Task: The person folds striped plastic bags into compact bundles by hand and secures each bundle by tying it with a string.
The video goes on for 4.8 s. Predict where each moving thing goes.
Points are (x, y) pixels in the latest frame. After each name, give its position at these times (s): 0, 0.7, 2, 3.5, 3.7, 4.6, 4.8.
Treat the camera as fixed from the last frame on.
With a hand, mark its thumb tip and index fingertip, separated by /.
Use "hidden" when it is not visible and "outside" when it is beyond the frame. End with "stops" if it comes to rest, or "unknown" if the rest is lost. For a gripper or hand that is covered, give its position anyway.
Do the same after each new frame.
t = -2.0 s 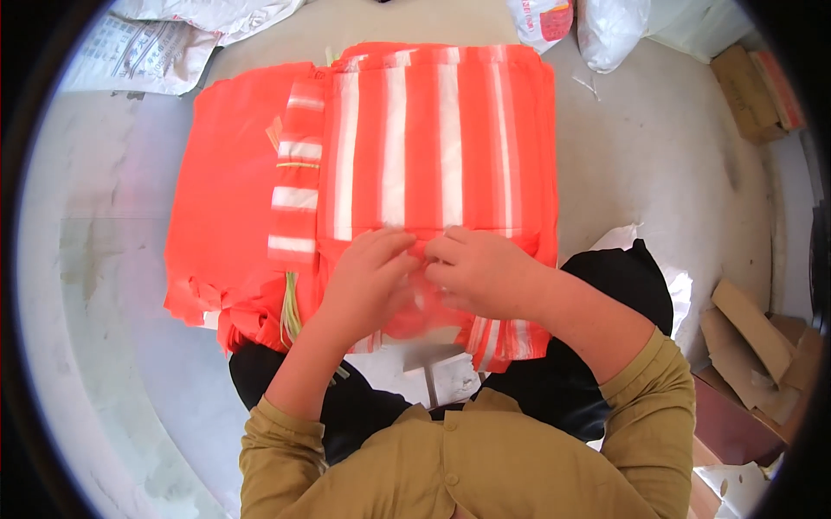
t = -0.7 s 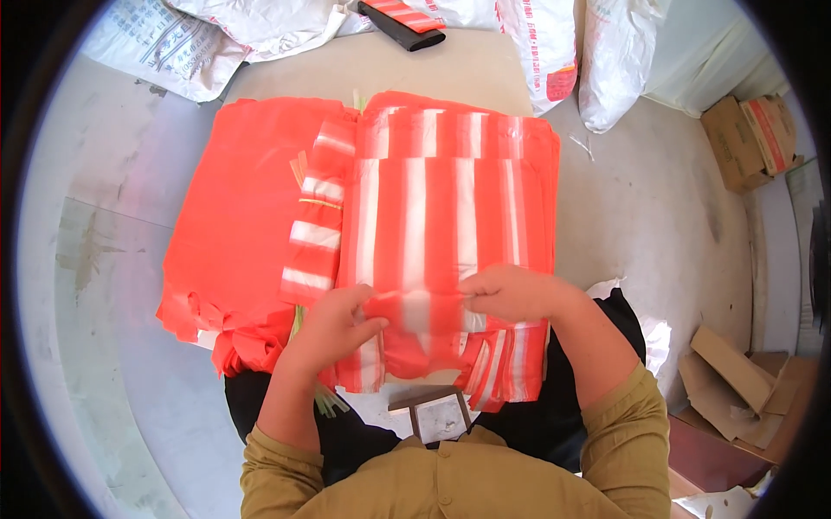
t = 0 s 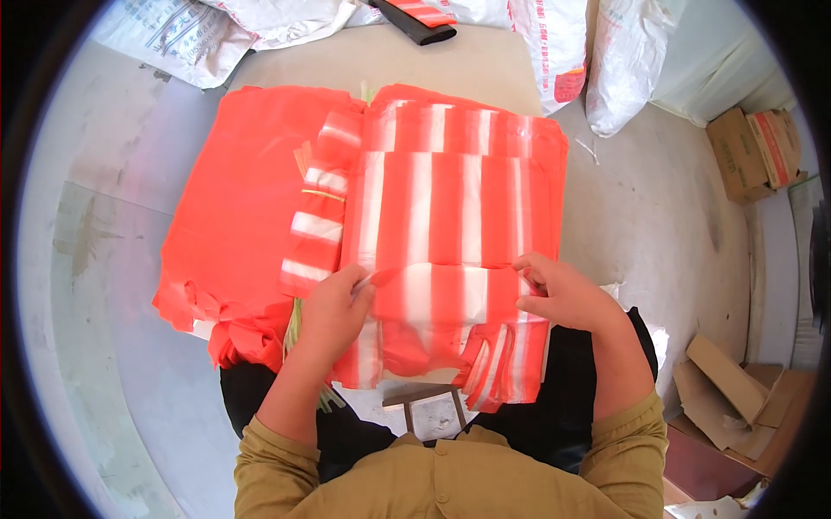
red and white striped plastic bag bundle: (447, 237) (451, 238) (448, 232) (450, 259) stops
left hand: (371, 289)/(364, 283) (358, 317)/(354, 292) (339, 305)/(354, 282) (355, 289)/(349, 255) (354, 288)/(349, 252) (356, 299)/(346, 262) (357, 320)/(354, 278)
right hand: (519, 303)/(516, 276) (530, 288)/(524, 293) (546, 302)/(524, 281) (542, 260)/(541, 261) (559, 253)/(551, 251) (558, 295)/(548, 273) (556, 307)/(544, 274)

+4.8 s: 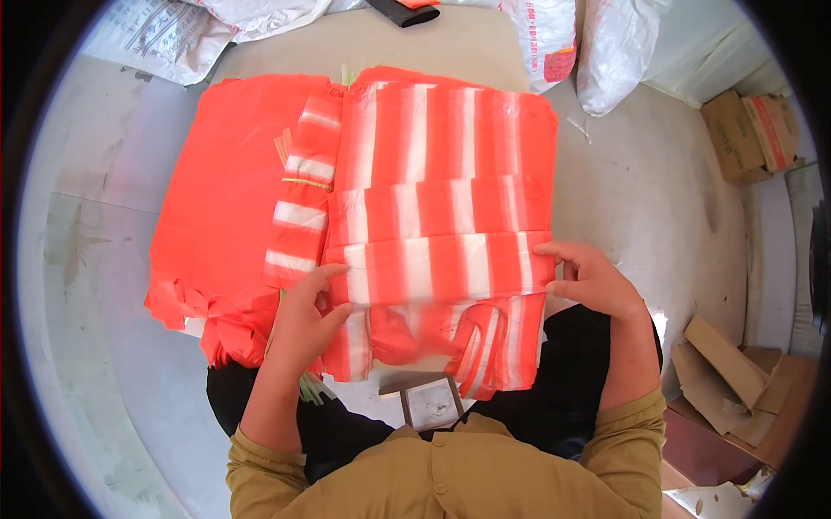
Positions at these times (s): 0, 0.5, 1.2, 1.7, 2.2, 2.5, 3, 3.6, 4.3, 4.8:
red and white striped plastic bag bundle: (439, 243) (443, 243) (440, 253) (438, 260) (439, 259) (443, 257) (433, 260) (425, 253) (406, 221) (416, 246)
left hand: (346, 310)/(342, 267) (347, 310)/(353, 269) (332, 304)/(344, 281) (337, 266)/(328, 240) (340, 269)/(332, 234) (343, 272)/(341, 246) (383, 303)/(398, 255) (374, 292)/(385, 252) (369, 277)/(374, 249) (398, 282)/(394, 258)
right hand: (552, 291)/(538, 257) (539, 300)/(530, 255) (551, 277)/(536, 258) (546, 226)/(532, 231) (534, 236)/(542, 199) (532, 233)/(534, 212) (474, 286)/(446, 243) (508, 238)/(495, 219) (483, 183)/(512, 156) (423, 239)/(443, 187)

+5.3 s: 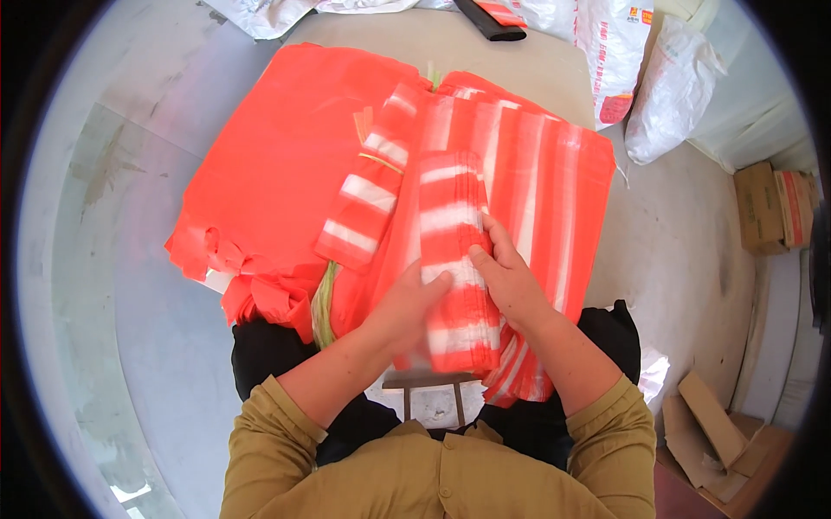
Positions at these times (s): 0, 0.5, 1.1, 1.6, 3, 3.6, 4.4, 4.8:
red and white striped plastic bag bundle: (457, 259) (457, 262) (455, 264) (462, 266) (492, 239) (488, 243) (494, 259) (479, 281)
left hand: (446, 273)/(447, 260) (448, 275)/(449, 260) (456, 286)/(448, 258) (457, 293)/(443, 256) (309, 322)/(297, 321) (312, 321)/(306, 327) (452, 334)/(450, 338) (475, 325)/(478, 321)
right hand: (471, 247)/(471, 222) (472, 247)/(472, 255) (467, 256)/(472, 209) (464, 263)/(467, 212) (499, 240)/(501, 197) (494, 238)/(509, 190) (504, 241)/(492, 215) (488, 261)/(465, 243)

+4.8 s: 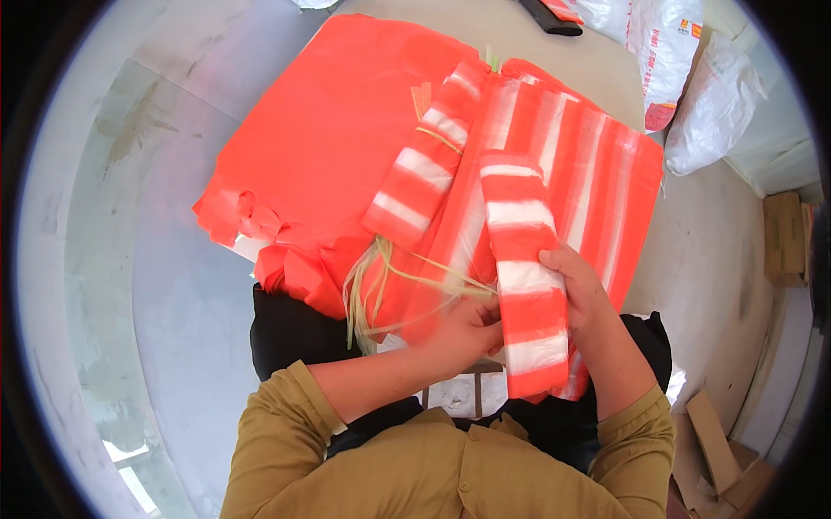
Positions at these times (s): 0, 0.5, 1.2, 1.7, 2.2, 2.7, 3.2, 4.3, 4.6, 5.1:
red and white striped plastic bag bundle: (528, 272) (508, 294) (504, 287) (542, 279) (499, 299) (496, 286) (488, 259) (502, 241) stops
yellow-green tying string: (441, 285) (439, 300) (444, 265) (466, 281) (471, 377) (426, 270) (544, 268) (527, 176) (460, 223) (491, 254)
left hand: (518, 317)/(521, 313) (532, 336)/(538, 312) (441, 270)/(455, 254) (494, 306)/(498, 322) (498, 320)/(511, 304) (493, 323)/(501, 286) (480, 270)/(492, 241) (457, 248)/(467, 253) (469, 267)/(482, 270) (477, 266)/(487, 243)
right hand: (542, 253)/(517, 233) (520, 279)/(496, 261) (517, 274)/(494, 258) (559, 271)/(529, 244) (519, 310)/(489, 276) (522, 275)/(493, 268) (564, 271)/(563, 270) (544, 244)/(523, 217) (487, 271)/(474, 248) (486, 267)/(483, 259)

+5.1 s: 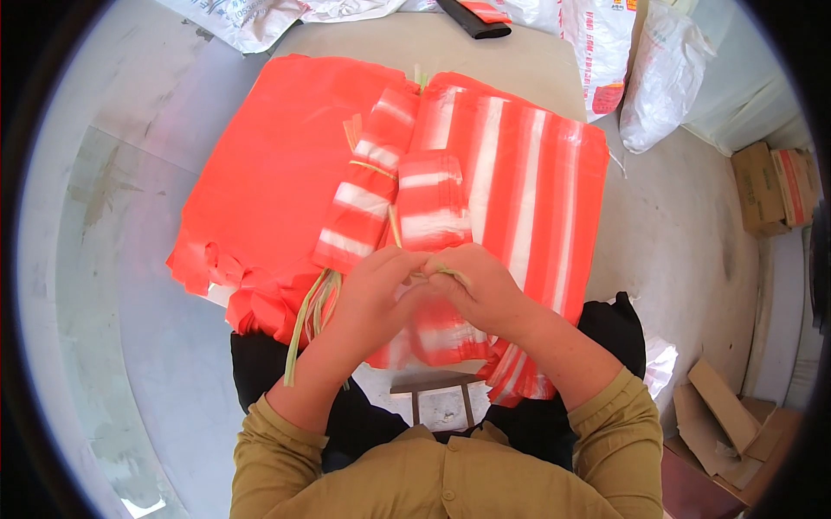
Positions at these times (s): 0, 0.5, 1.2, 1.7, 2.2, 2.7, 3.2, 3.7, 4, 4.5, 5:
yellow-green tying string: (435, 270) (444, 248) (446, 274) (448, 248) (452, 257) (449, 258) (441, 264) (442, 262) (453, 258) stops
left hand: (424, 283)/(429, 261) (433, 264)/(428, 266) (436, 269)/(434, 271) (422, 254)/(418, 249) (419, 258)/(397, 263) (419, 259)/(396, 272) (421, 267)/(402, 278) (441, 291)/(447, 260) (438, 279)/(442, 238) (439, 272)/(437, 267) (439, 274)/(436, 270)
right hand: (432, 283)/(429, 276) (452, 270)/(440, 251) (449, 283)/(454, 282) (470, 250)/(471, 250) (485, 257)/(491, 260) (472, 255)/(466, 274) (452, 263)/(456, 270) (450, 266)/(452, 265) (450, 268)/(451, 262) (453, 271)/(452, 265) (455, 264)/(448, 255)

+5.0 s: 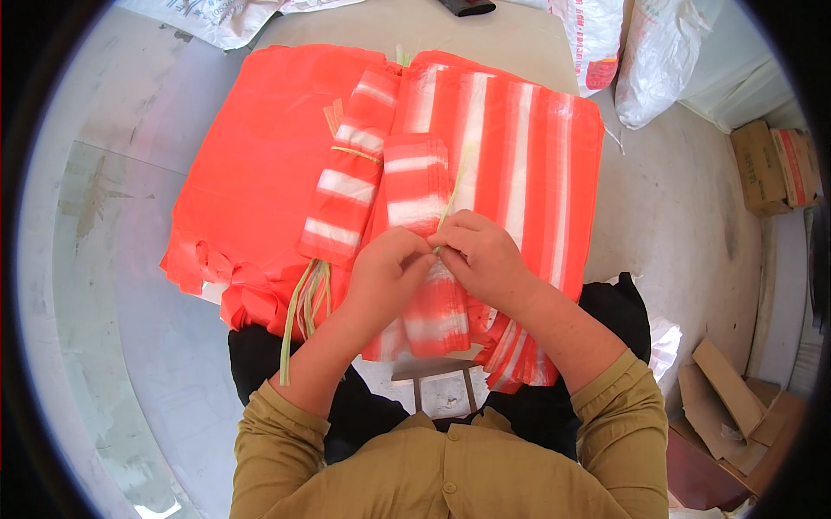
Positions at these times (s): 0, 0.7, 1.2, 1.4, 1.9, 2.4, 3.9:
red and white striped plastic bag bundle: (423, 244) (423, 244) (423, 244) (423, 244) (415, 247) (437, 260) (607, 377)
yellow-green tying string: (438, 244) (435, 248) (431, 251) (429, 249) (404, 247) (439, 261) (597, 370)
left hand: (428, 258)/(424, 255) (424, 258)/(422, 250) (399, 241)/(397, 236) (388, 239)/(382, 229) (400, 244)/(404, 225) (428, 257)/(427, 243) (540, 436)/(541, 434)
right hand: (443, 247)/(435, 238) (446, 257)/(442, 241) (460, 269)/(458, 252) (463, 250)/(463, 235) (461, 248)/(447, 216) (458, 241)/(466, 191) (591, 374)/(612, 360)

